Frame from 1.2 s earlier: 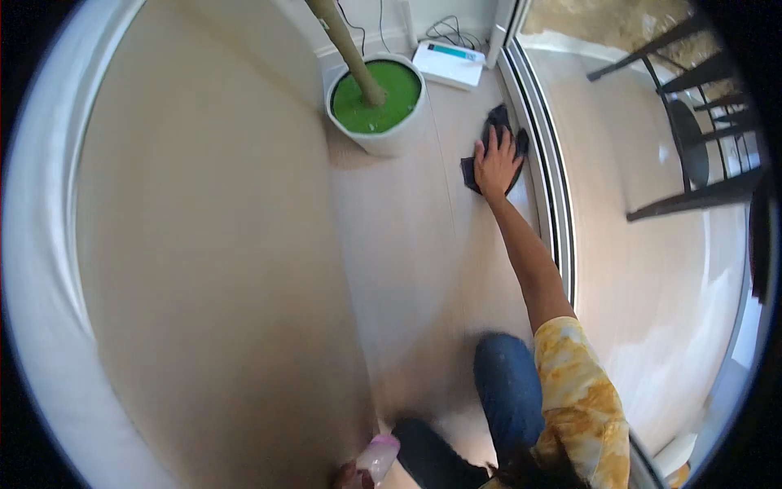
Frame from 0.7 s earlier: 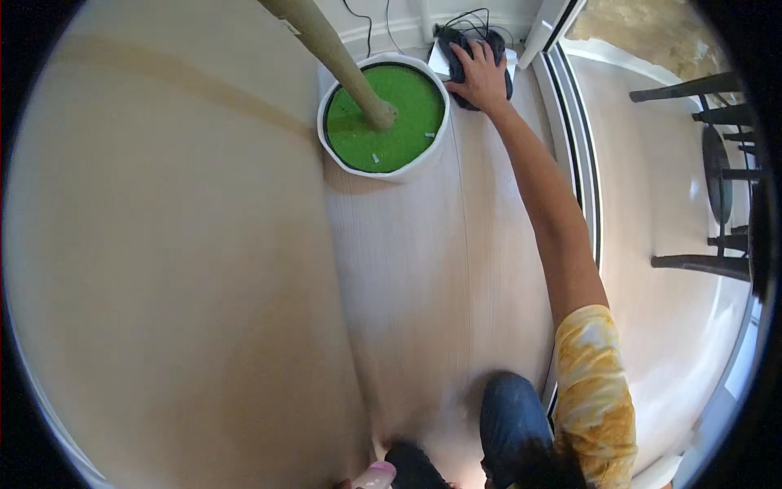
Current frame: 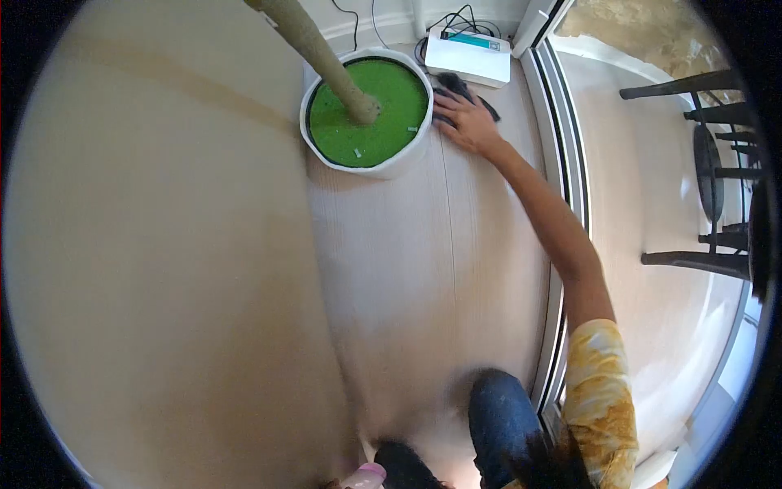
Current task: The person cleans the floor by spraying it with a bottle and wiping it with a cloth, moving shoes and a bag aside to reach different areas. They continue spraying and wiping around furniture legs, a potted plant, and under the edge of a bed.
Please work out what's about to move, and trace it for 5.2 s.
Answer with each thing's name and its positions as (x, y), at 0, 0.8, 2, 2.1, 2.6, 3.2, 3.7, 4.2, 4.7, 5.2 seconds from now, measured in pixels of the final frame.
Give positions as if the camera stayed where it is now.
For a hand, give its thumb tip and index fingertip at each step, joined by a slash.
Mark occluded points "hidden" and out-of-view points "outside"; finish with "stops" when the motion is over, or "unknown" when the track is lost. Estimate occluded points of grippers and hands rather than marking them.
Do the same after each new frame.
dark cleaning cloth: (464, 103) (378, 241) (493, 202) (425, 221) (434, 336) (404, 232) (416, 450) (477, 250) (337, 411) (446, 410)
clear spray bottle with pink base: (364, 478) (358, 481) outside outside outside outside outside outside outside outside
left hand: (354, 461)/(338, 456) (354, 481)/(340, 476) outside/(344, 486) outside outside outside outside outside outside outside
right hand: (443, 119)/(437, 97) (362, 249)/(362, 220) (468, 204)/(484, 176) (408, 223)/(418, 192) (418, 341)/(414, 317) (385, 228)/(393, 199) (414, 453)/(400, 449) (453, 240)/(478, 214) (313, 432)/(296, 419) (424, 414)/(423, 401)

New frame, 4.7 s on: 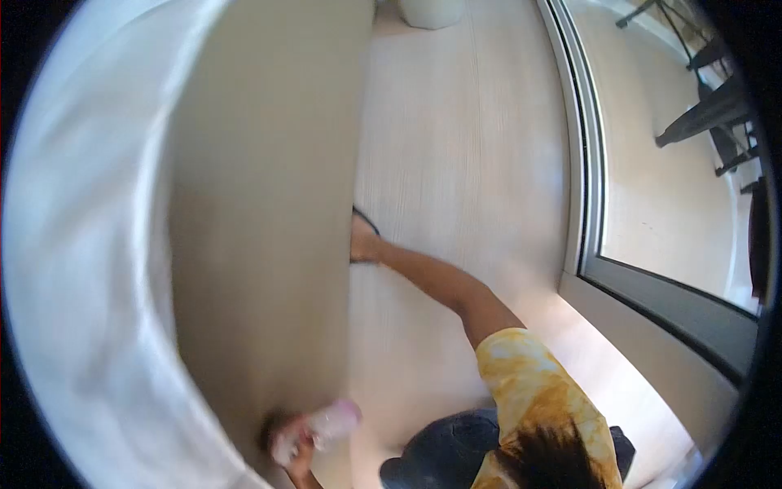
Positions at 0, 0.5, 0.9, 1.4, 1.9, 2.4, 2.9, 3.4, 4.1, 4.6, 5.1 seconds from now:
dark cleaning cloth: (365, 225) (483, 228) (407, 422) (498, 293) (435, 373) (381, 395) (335, 422) (432, 445) (420, 422) (328, 420) (400, 440)
clear spray bottle with pink base: (319, 428) outside outside outside (409, 487) (425, 487) (425, 478) (446, 486) (442, 480) (436, 479) (431, 482)
left hand: (297, 427)/(293, 421) outside outside outside outside outside (427, 483)/(429, 488) outside (441, 483)/(442, 488) (438, 484)/outside (431, 488)/(437, 488)
right hand: (330, 247)/(317, 228) (458, 232)/(459, 212) (417, 425)/(406, 428) (484, 300)/(483, 279) (421, 378)/(421, 363) (389, 395)/(383, 402) (339, 428)/(334, 425) (438, 444)/(438, 451) (426, 418)/(427, 426) (331, 428)/(324, 425) (407, 441)/(407, 446)

